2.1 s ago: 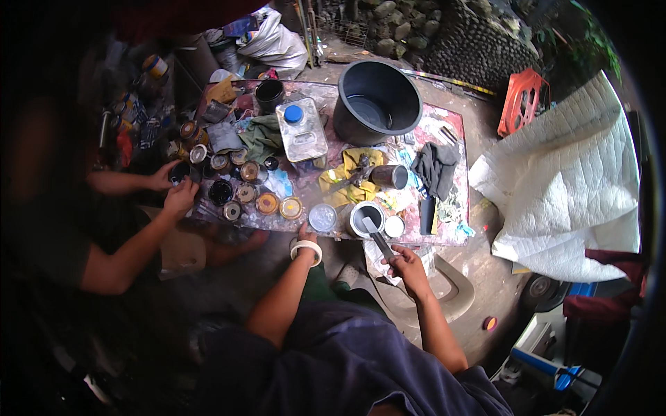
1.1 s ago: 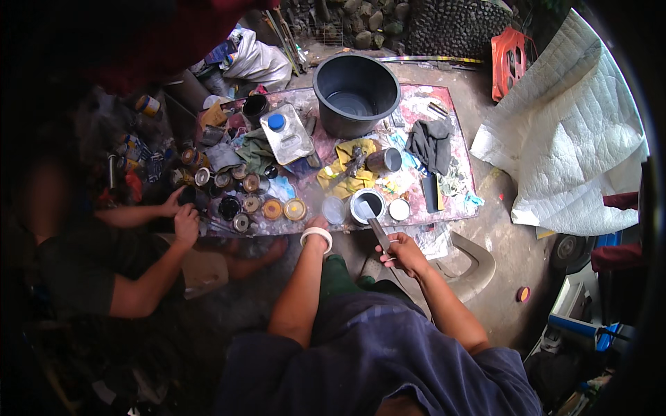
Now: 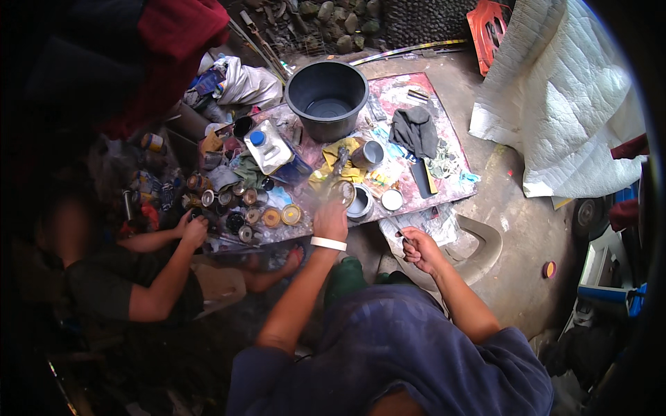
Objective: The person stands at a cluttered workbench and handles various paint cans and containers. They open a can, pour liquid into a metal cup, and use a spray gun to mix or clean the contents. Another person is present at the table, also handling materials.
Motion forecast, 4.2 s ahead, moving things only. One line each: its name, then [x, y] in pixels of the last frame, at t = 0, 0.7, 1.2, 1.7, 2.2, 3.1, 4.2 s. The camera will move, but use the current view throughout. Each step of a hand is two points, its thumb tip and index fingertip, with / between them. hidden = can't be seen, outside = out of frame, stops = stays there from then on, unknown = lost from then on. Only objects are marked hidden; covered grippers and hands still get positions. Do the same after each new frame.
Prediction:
flat metal stirring stick: [405, 238] [396, 224] [402, 232] [360, 266] [261, 347] [179, 336] [118, 208]
round paint can lid with yellow top: [342, 193] [353, 197] stops
left hand: [343, 214]/[341, 208] [356, 216]/[362, 206] [362, 216]/[366, 204] [338, 314]/[329, 301] [314, 354]/[319, 356] [253, 369]/[259, 369] [178, 326]/[185, 332]
right hand: [407, 234]/[401, 235] [417, 242]/[411, 241] [420, 246]/[413, 245] [384, 253]/[383, 259] [266, 338]/[270, 340] [180, 331]/[186, 334] [122, 218]/[123, 215]

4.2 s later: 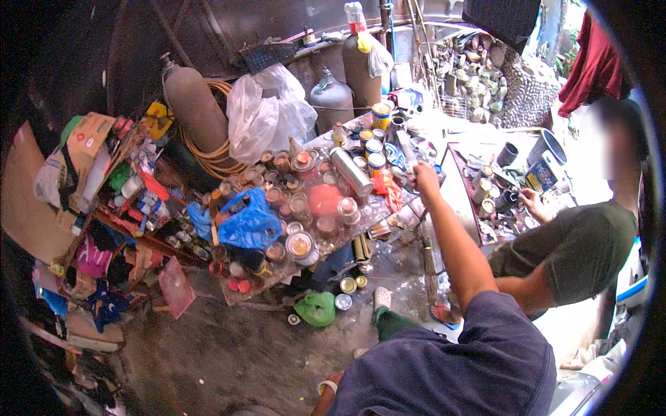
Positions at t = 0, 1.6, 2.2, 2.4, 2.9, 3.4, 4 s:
left hand: [344, 364]/[345, 373] [325, 348]/[317, 347] [392, 347]/[385, 339] [430, 362]/[426, 353] [485, 369]/[482, 364] [534, 327]/[529, 322] [555, 300]/[544, 304]
right hand: [410, 167]/[406, 164] [430, 389]/[426, 390] outside outside [498, 413]/[496, 411] [569, 363]/[566, 363] [595, 251]/[590, 257]

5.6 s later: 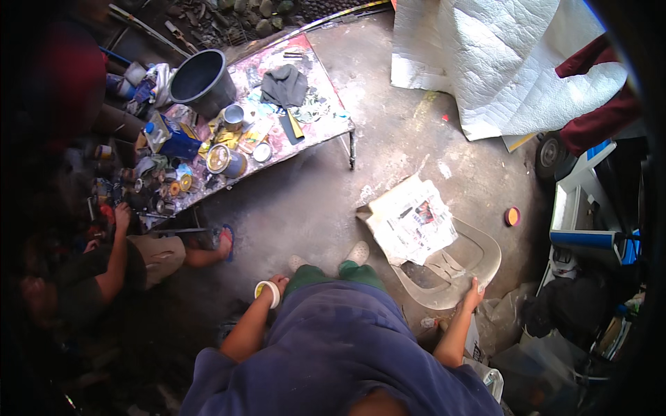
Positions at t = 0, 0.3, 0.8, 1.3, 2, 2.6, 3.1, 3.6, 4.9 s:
round paint can lid with yellow top: [218, 158] [218, 158] [218, 158] [218, 158] [231, 167] [225, 161] [177, 180] [145, 214] [174, 148]
round paint can: [227, 161] [227, 161] [227, 161] [227, 161] [238, 174] [234, 168] [189, 184] [157, 212] [181, 151]
beige plastic chair: [432, 241] [430, 212] [412, 141] stops
newspaper sheets: [412, 219] [417, 190] [395, 117] stops
rectangular blue and silver thinner can: [171, 137] [171, 137] [171, 137] [171, 137] [171, 137] [171, 137] [171, 137] [168, 128] [212, 158]
blue screw cap: [149, 128] [149, 128] [149, 128] [149, 128] [149, 128] [149, 128] [149, 128] [158, 124] [190, 137]
left hand: [287, 279]/[284, 279] [295, 275]/[291, 274] [282, 261]/[279, 268] [219, 183]/[228, 185] [233, 175]/[221, 176] [245, 167]/[219, 154] [199, 187]/[172, 178] [169, 216]/[139, 212] [191, 155]/[170, 141]
right hand: [476, 278]/[480, 275] [474, 240]/[474, 244] [442, 197]/[431, 198] [357, 261]/[358, 264] [321, 152]/[326, 149] [271, 126]/[270, 124] [181, 137]/[184, 118] [165, 144]/[167, 113] [207, 171]/[207, 122]

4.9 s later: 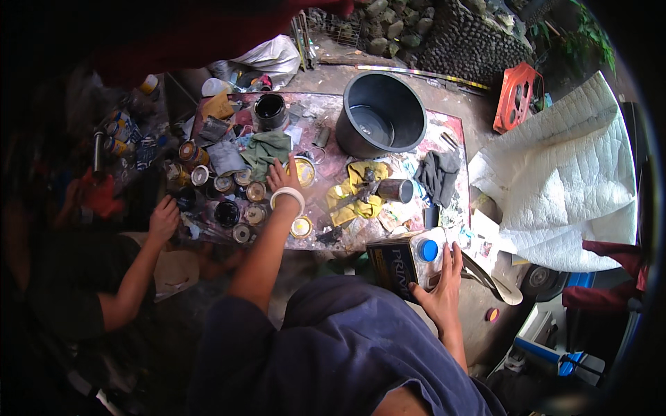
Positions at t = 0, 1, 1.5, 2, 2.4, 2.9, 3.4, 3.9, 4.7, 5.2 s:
rectangular blue and silver thinner can: [411, 264] [367, 238] [365, 240] [369, 243] [371, 244] [360, 243] [362, 237] [412, 251] [458, 228] [444, 235]
blue screw cap: [428, 250] [366, 230] [361, 225] [367, 226] [433, 237] stops
spray gun with metal cup: [378, 188] [378, 188] [378, 188] [378, 188] [378, 188] [378, 188] [378, 188] [383, 187] [372, 200] [366, 215]
left hand: [311, 188]/[290, 153] [356, 250]/[347, 218] [358, 250]/[346, 215] [362, 250]/[351, 216] [356, 252]/[344, 216] [345, 250]/[334, 215] [350, 241]/[336, 212] [381, 203]/[364, 185] [355, 223]/[345, 193] [346, 235]/[338, 203]
right hand: [416, 287]/[449, 244] [368, 264]/[382, 225] [353, 235]/[370, 228] [369, 244]/[362, 235] [425, 238]/[435, 235] [403, 261]/[421, 241] [357, 267]/[408, 243] [405, 286]/[460, 256] [460, 261]/[497, 217] [457, 264]/[473, 216]

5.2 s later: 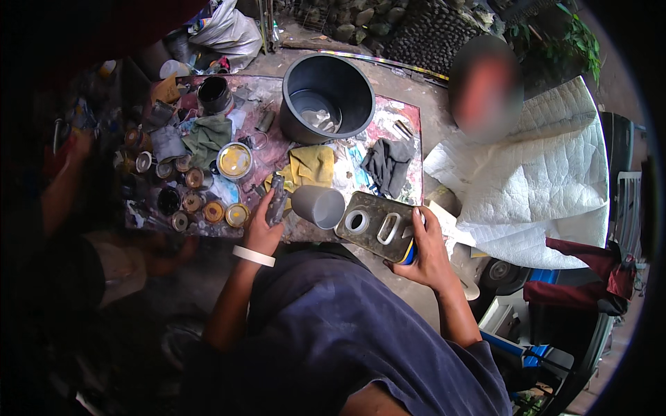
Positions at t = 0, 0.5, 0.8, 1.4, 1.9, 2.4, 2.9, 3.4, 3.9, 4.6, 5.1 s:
rectangular blue and silver thinner can: [381, 229] [385, 231] [390, 234] [394, 237] [397, 239] [396, 237] [390, 239] [348, 202] [273, 129] [279, 137] [279, 137]
spray gun with metal cup: [299, 204] [307, 213] [310, 214] [314, 219] [317, 221] [316, 221] [315, 222] [254, 206] [243, 221] [265, 222] [276, 221]
left hand: [279, 224]/[270, 190] [287, 231]/[282, 197] [293, 232]/[286, 199] [298, 236]/[291, 204] [302, 238]/[296, 207] [301, 237]/[295, 207] [298, 237]/[295, 207] [254, 238]/[240, 211] [243, 251]/[228, 227] [256, 250]/[246, 223] [266, 248]/[257, 220]
right hand: [396, 260]/[413, 210] [396, 260]/[402, 207] [394, 262]/[396, 207] [392, 265]/[390, 206] [391, 266]/[385, 210] [389, 264]/[383, 209] [389, 265]/[388, 209] [356, 223]/[389, 173] [264, 157]/[298, 129] [320, 165]/[346, 143] [335, 235]/[350, 214]

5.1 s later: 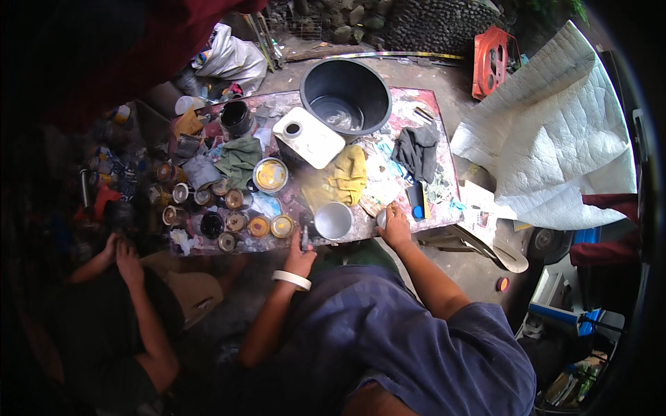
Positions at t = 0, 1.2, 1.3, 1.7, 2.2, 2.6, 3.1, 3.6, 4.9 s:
spray gun with metal cup: [322, 225] [345, 215] [342, 213] [352, 212] [352, 220] [348, 219] [346, 208] [348, 222] [344, 230]
small round silver cup lid: [384, 218] [433, 205] [435, 205] [436, 208] [436, 210] [437, 208] [438, 205] [433, 206] [425, 208]
left hand: [315, 252]/[302, 227] [353, 242]/[335, 223] [350, 238]/[333, 222] [359, 243]/[339, 230] [361, 250]/[337, 239] [358, 246]/[334, 234] [350, 237]/[331, 226] [352, 245]/[336, 239] [349, 257]/[332, 251]
right hand: [380, 230]/[390, 207] [429, 210]/[437, 198] [431, 212]/[438, 196] [433, 217]/[437, 204] [431, 218]/[434, 203] [432, 217]/[434, 201] [433, 214]/[435, 198] [430, 214]/[431, 199] [420, 217]/[422, 200]

